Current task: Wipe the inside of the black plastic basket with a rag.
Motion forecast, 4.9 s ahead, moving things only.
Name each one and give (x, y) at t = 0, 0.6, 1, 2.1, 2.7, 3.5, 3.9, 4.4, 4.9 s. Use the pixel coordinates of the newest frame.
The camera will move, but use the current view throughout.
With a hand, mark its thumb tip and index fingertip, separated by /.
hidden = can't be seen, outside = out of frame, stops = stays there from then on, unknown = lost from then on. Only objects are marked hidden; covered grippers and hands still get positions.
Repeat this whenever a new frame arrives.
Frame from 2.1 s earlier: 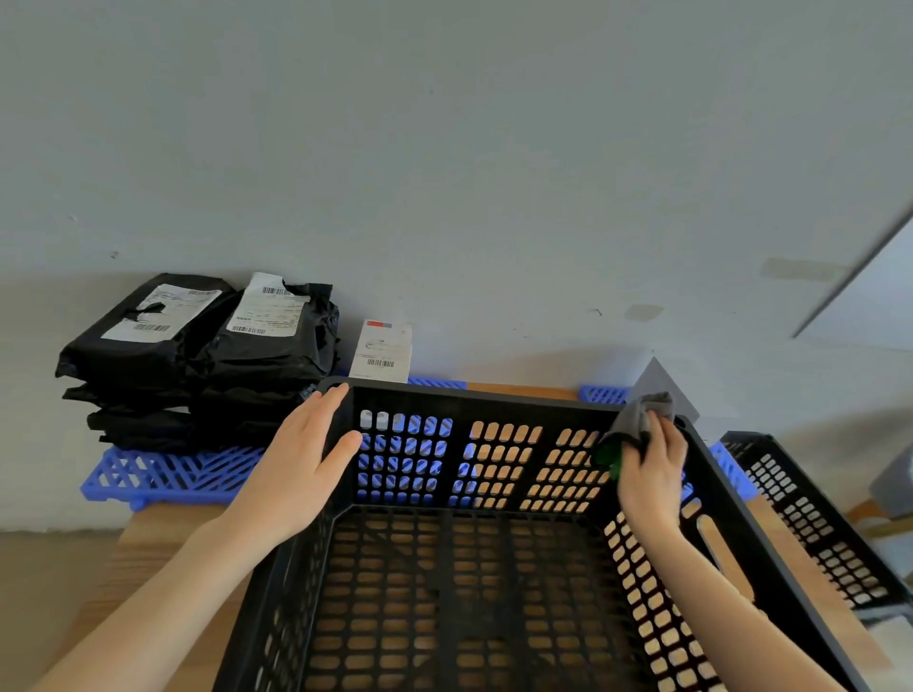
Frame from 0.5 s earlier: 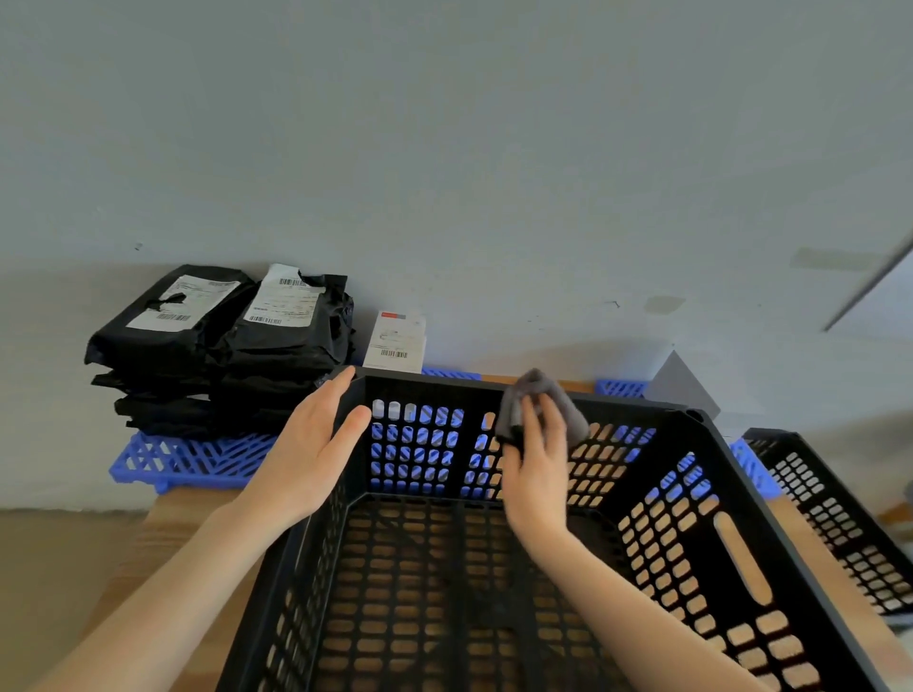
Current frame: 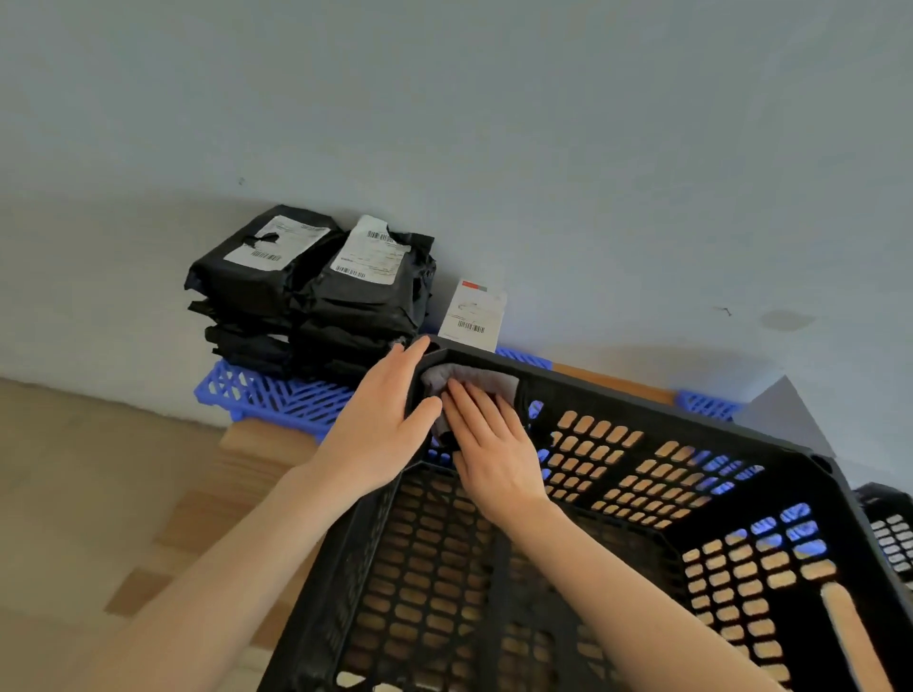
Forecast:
gray and green rag: (469, 392) (456, 452) (494, 386) (500, 415) (507, 415) (502, 447) (533, 429) (508, 459) (521, 463)
black plastic basket: (542, 556) (479, 560) (494, 572) (485, 575) (492, 575) (495, 581) stops
left hand: (435, 391)/(424, 330) (435, 402)/(417, 336) (441, 410)/(423, 339) (442, 406)/(421, 337) (441, 413)/(423, 344) (430, 404)/(432, 364) (439, 412)/(436, 361) stops
right hand: (456, 452)/(450, 395) (451, 491)/(427, 458) (494, 438)/(473, 389) (497, 465)/(477, 422) (508, 463)/(488, 420) (506, 488)/(486, 449) (535, 481)/(516, 435) (518, 503)/(497, 466) (533, 510)/(513, 469)

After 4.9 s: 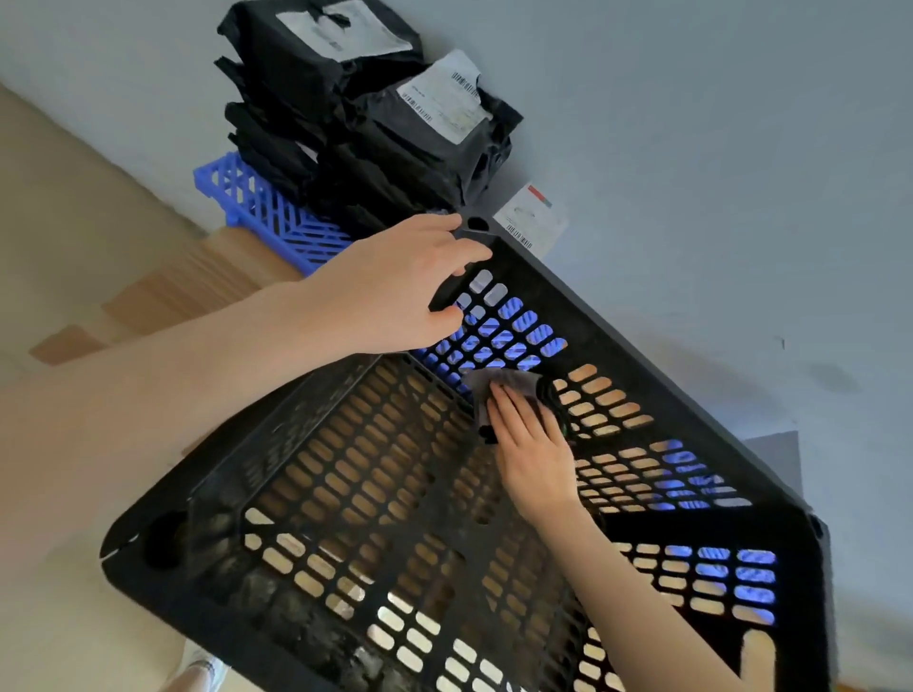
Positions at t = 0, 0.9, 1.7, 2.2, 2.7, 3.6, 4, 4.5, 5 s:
gray and green rag: (509, 397) (500, 410) (515, 387) (487, 413) (602, 380) (508, 421) (623, 392) (516, 431) (610, 417)
black plastic basket: (449, 499) (455, 500) (450, 497) (457, 497) (491, 516) (483, 507) (470, 516) (477, 507) (473, 516)
left hand: (462, 301)/(486, 239) (453, 304)/(484, 247) (454, 306)/(483, 247) (447, 311)/(494, 239) (498, 323)/(530, 243) (484, 339)/(522, 262) (483, 340)/(526, 260) (476, 333)/(528, 261) (480, 344)/(532, 258)
right hand: (500, 445)/(499, 399) (498, 458)/(494, 414) (514, 430)/(510, 386) (492, 467)/(482, 431) (585, 429)/(584, 377) (513, 459)/(497, 420) (602, 442)/(601, 392) (522, 490)/(513, 450) (593, 465)/(592, 418)

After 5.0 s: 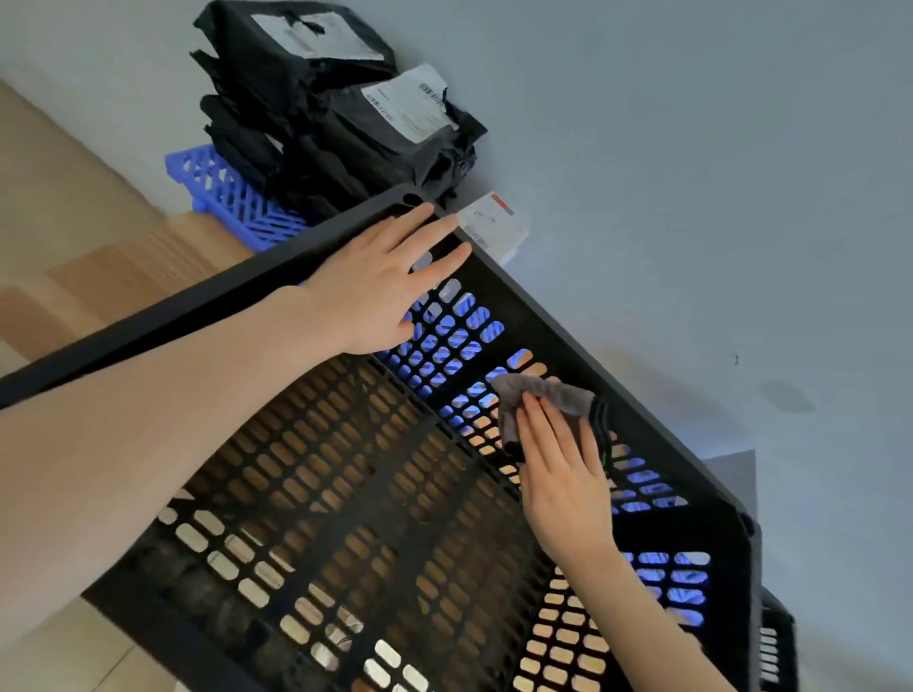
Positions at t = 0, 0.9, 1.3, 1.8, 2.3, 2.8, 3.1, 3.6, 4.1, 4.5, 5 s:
gray and green rag: (549, 408) (579, 416) (480, 441) (587, 432) (502, 455) (541, 462) (521, 462) (538, 441) (563, 445) (578, 460) (548, 473)
right hand: (530, 457)/(531, 408) (555, 461)/(557, 411) (477, 488)/(474, 451) (565, 479)/(565, 426) (496, 496)/(495, 452) (527, 504)/(526, 451) (513, 500)/(510, 451) (515, 491)/(517, 443) (552, 492)/(549, 443) (547, 508)/(552, 465) (534, 515)/(530, 469)

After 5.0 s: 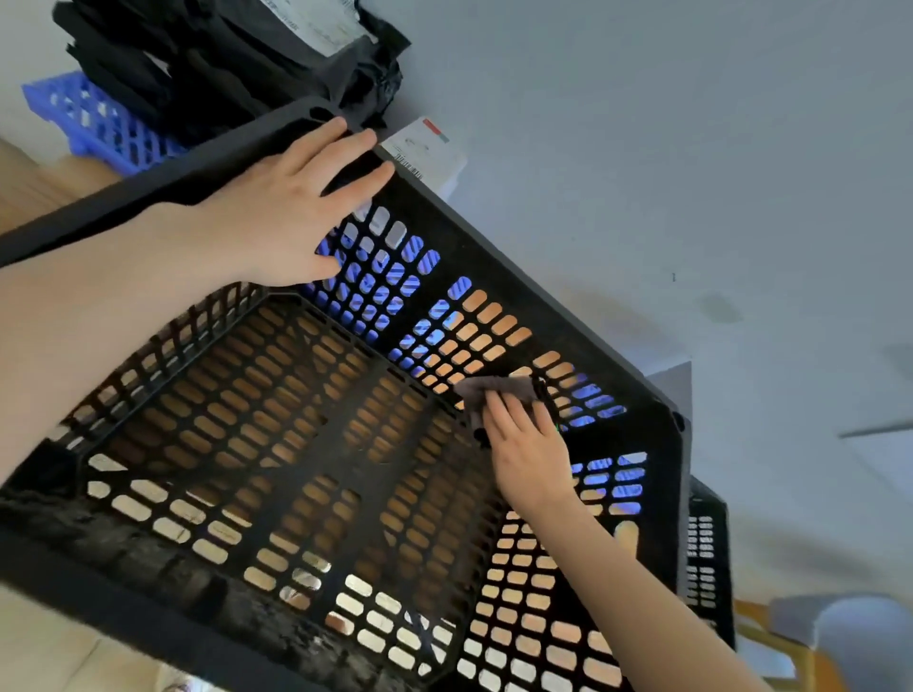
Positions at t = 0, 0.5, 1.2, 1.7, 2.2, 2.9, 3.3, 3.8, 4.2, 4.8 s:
gray and green rag: (502, 401) (538, 406) (603, 385) (503, 425) (599, 400) (525, 432) (510, 390) (589, 376) (520, 427) (582, 416)
black plastic basket: (335, 449) (333, 450) (320, 455) (324, 449) (325, 457) (393, 426) (459, 445) (516, 491) (531, 501) (530, 498)
left hand: (331, 264)/(381, 156) (335, 259)/(380, 153) (336, 256)/(377, 155) (338, 248)/(378, 156) (336, 247)/(378, 156) (327, 267)/(378, 174) (463, 277)/(522, 231) (539, 312)/(608, 309) (560, 387)/(636, 398) (585, 385)/(645, 388)
right hand: (491, 442)/(484, 400) (510, 447)/(513, 409) (574, 437)/(581, 385) (481, 457)/(479, 420) (568, 455)/(576, 401) (509, 458)/(515, 422) (560, 407)/(566, 402) (583, 375)/(603, 390) (527, 421)/(520, 434) (580, 375)/(597, 422)

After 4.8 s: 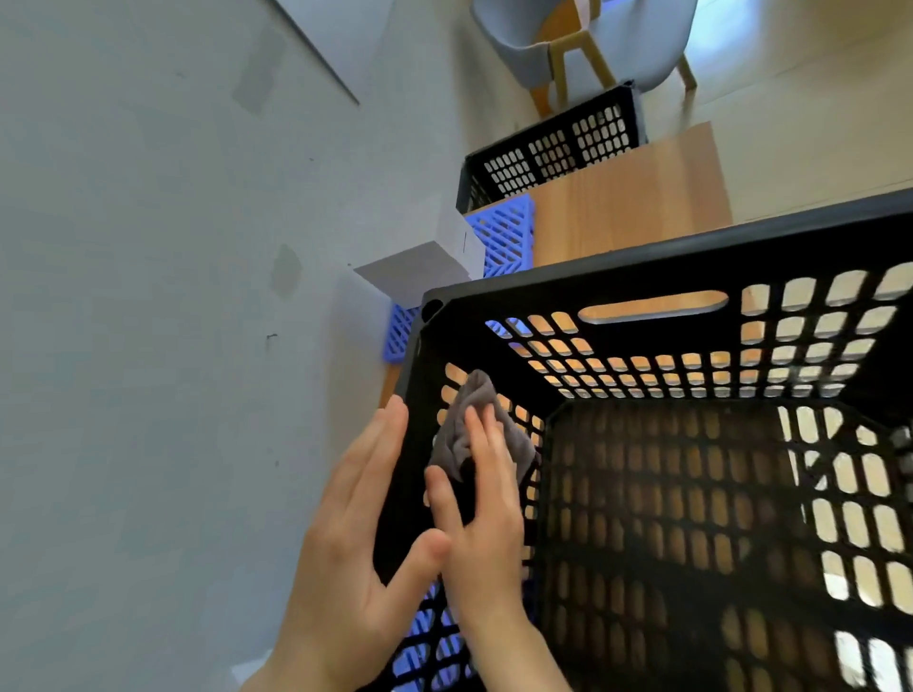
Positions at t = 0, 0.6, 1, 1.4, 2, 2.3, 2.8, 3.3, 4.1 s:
gray and green rag: (479, 429) (464, 425) (504, 424) (539, 423) (528, 409) (477, 368) (516, 386) (530, 405) (492, 360)
black plastic basket: (649, 521) (635, 503) (650, 493) (650, 498) (648, 506) (643, 504) (647, 508) (640, 533) outside
left hand: (451, 512)/(410, 401) (447, 514)/(406, 392) (459, 517)/(414, 396) (453, 518)/(409, 397) (449, 514)/(406, 395) (456, 510)/(410, 399) (451, 513)/(410, 400) (453, 522)/(420, 406) (400, 528)/(371, 472)
right hand: (431, 464)/(474, 403) (426, 472)/(443, 407) (468, 450)/(483, 399) (521, 432)/(531, 403) (506, 420)/(518, 384) (454, 395)/(456, 346) (498, 401)/(505, 366) (530, 416)/(529, 400) (506, 331)/(458, 300)

